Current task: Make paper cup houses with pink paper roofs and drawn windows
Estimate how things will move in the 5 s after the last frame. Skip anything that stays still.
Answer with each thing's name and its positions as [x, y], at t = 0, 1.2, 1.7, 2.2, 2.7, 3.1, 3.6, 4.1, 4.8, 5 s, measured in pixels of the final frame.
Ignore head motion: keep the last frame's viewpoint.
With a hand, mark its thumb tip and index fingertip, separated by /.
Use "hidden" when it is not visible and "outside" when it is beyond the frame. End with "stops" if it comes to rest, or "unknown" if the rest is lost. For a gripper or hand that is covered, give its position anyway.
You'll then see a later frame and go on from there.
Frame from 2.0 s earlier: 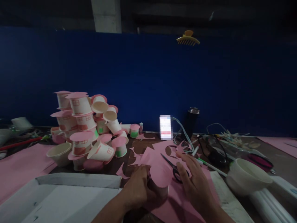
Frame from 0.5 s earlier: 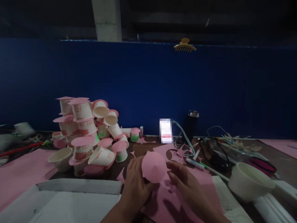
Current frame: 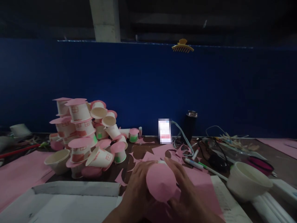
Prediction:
white paper cup with drawn red windows: [160, 177] [159, 178] [164, 167] [165, 166] [162, 179] [162, 180] [161, 181] [161, 181] [164, 183] [164, 184]
pink paper cone roof: [161, 181] [158, 163] [162, 153] [163, 151] [160, 163] [159, 165] [159, 166] [158, 166] [159, 168] [159, 170]
left hand: [160, 188]/[157, 165] [164, 183]/[156, 169] [159, 174]/[158, 170] [150, 166]/[150, 165] [149, 172]/[154, 164] [151, 176]/[156, 171] [152, 176]/[157, 171] [153, 176]/[157, 172] [157, 182]/[160, 179] [158, 183]/[160, 182]
right hand: [171, 191]/[167, 161] [159, 189]/[160, 166] unknown

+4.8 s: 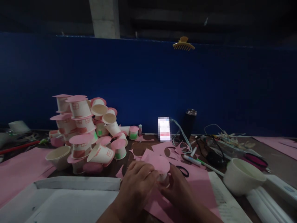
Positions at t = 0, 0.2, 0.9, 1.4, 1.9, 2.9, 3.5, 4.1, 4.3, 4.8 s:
white paper cup with drawn red windows: [163, 178] [164, 179] [163, 185] [158, 184] stops
pink paper cone roof: [159, 164] [159, 166] [160, 172] [159, 170] [160, 170] [159, 170] stops
left hand: [157, 177]/[160, 173] [158, 177]/[160, 176] [160, 183]/[160, 184] [149, 164]/[143, 155] [156, 172]/[151, 164] [154, 170]/[152, 156] [154, 169]/[157, 161] [155, 171]/[158, 163] stops
right hand: [160, 182]/[164, 175] [162, 183]/[165, 178] [160, 190]/[165, 158] [165, 170]/[166, 159] [162, 175]/[164, 160] [164, 174]/[165, 156] [161, 172]/[158, 161] [159, 174]/[159, 162] [162, 175]/[160, 163] [163, 177]/[160, 163]

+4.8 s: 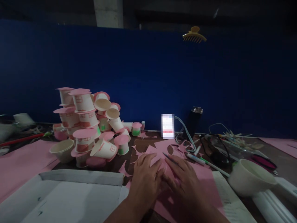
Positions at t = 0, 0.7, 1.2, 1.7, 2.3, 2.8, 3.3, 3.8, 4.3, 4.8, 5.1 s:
white paper cup with drawn red windows: [163, 183] [163, 183] [163, 183] [163, 183] [163, 183] [163, 183] [161, 181] [158, 162] [155, 160] [159, 166] [164, 166]
pink paper cone roof: [163, 166] [163, 165] [163, 167] [164, 168] [160, 169] [161, 168] [160, 167] [151, 153] [151, 148] [157, 156] [164, 153]
left hand: [161, 169]/[164, 160] [161, 170]/[161, 160] [159, 170]/[161, 160] [156, 168]/[157, 155] [158, 168]/[158, 157] [159, 168]/[160, 158] [164, 186]/[153, 153] [160, 163]/[159, 156] [150, 154]/[154, 160] [163, 166]/[155, 166] [158, 162]/[159, 168]
right hand: [167, 175]/[164, 161] [167, 175]/[164, 160] [159, 189]/[167, 159] [160, 192]/[174, 155] [158, 200]/[161, 163] [158, 201]/[163, 163] [175, 181]/[190, 149] [188, 164]/[191, 147] [181, 165]/[180, 151] [165, 179]/[165, 157] [168, 166]/[166, 176]

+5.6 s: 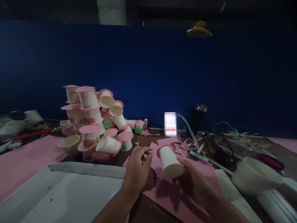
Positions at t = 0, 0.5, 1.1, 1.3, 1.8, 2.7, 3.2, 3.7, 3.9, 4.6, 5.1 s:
white paper cup with drawn red windows: [170, 163] [168, 167] [166, 168] [167, 169] [167, 169] [167, 170] [167, 170] [164, 170] [164, 174] [165, 179] [166, 179]
pink paper cone roof: [166, 150] [163, 153] [161, 153] [162, 152] [162, 153] [161, 153] [161, 153] [162, 153] [163, 157] [165, 167] [165, 166]
left hand: [151, 152]/[153, 150] [154, 154]/[156, 152] [153, 154]/[155, 155] [153, 154]/[155, 154] [155, 156]/[156, 154] [155, 153]/[160, 152] [155, 155]/[159, 153] [154, 158]/[161, 153] [153, 160]/[162, 157] [143, 165]/[162, 160] [158, 175]/[166, 157]
right hand: [176, 158]/[171, 167] [173, 163]/[170, 173] [172, 165]/[170, 177] [171, 165]/[170, 178] [172, 165]/[171, 178] [172, 164]/[170, 176] [172, 165]/[169, 176] [168, 173]/[163, 172] [167, 179]/[165, 171] [171, 192]/[171, 158] [165, 209]/[166, 157]

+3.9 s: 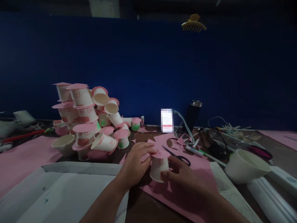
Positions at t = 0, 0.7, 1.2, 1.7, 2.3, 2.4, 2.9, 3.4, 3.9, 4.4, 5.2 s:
pink paper cone roof: [159, 152] [161, 162] [162, 162] [161, 163] [162, 163] [162, 163] [162, 164] [162, 163] [162, 162] [160, 160] [148, 148]
white and blue glue tube: [194, 151] [194, 151] [194, 151] [194, 151] [194, 151] [194, 151] [194, 151] [191, 149] [195, 143] [192, 141] [190, 149]
left hand: [149, 156]/[158, 153] [139, 161]/[158, 156] [155, 170]/[162, 152] [158, 172]/[160, 155] [151, 172]/[160, 154] [151, 172]/[160, 154] [148, 169]/[161, 151] [147, 166]/[160, 155] [149, 161]/[157, 158] [149, 156]/[156, 154] [141, 150]/[139, 145]
right hand: [163, 174]/[161, 166] [167, 186]/[167, 153] [162, 202]/[162, 152] [160, 198]/[161, 154] [157, 189]/[162, 150] [158, 189]/[162, 150] [173, 166]/[178, 141] [196, 152]/[192, 146] [196, 146]/[196, 141] [193, 146]/[193, 139] [191, 150]/[192, 143]

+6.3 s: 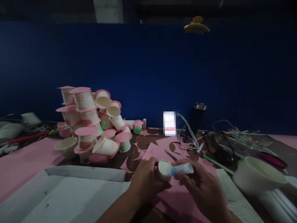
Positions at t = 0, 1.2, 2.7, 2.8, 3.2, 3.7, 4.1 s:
white paper cup with drawn red windows: [164, 172] [163, 174] [168, 175] [167, 175] [168, 175] [169, 178] [172, 179]
white and blue glue tube: [180, 169] [174, 169] [183, 159] [184, 158] [182, 159] [185, 158] [177, 158]
left hand: [169, 184]/[160, 167] [173, 186]/[163, 171] [171, 188]/[165, 170] [171, 186]/[166, 171] [175, 194]/[162, 160] [169, 191]/[166, 169] [176, 197]/[169, 176]
right hand: [178, 172]/[176, 166] [175, 172]/[171, 160] [185, 156]/[180, 155] [186, 156]/[182, 157] [184, 158]/[180, 161] [189, 155]/[184, 147] [179, 156]/[174, 149]

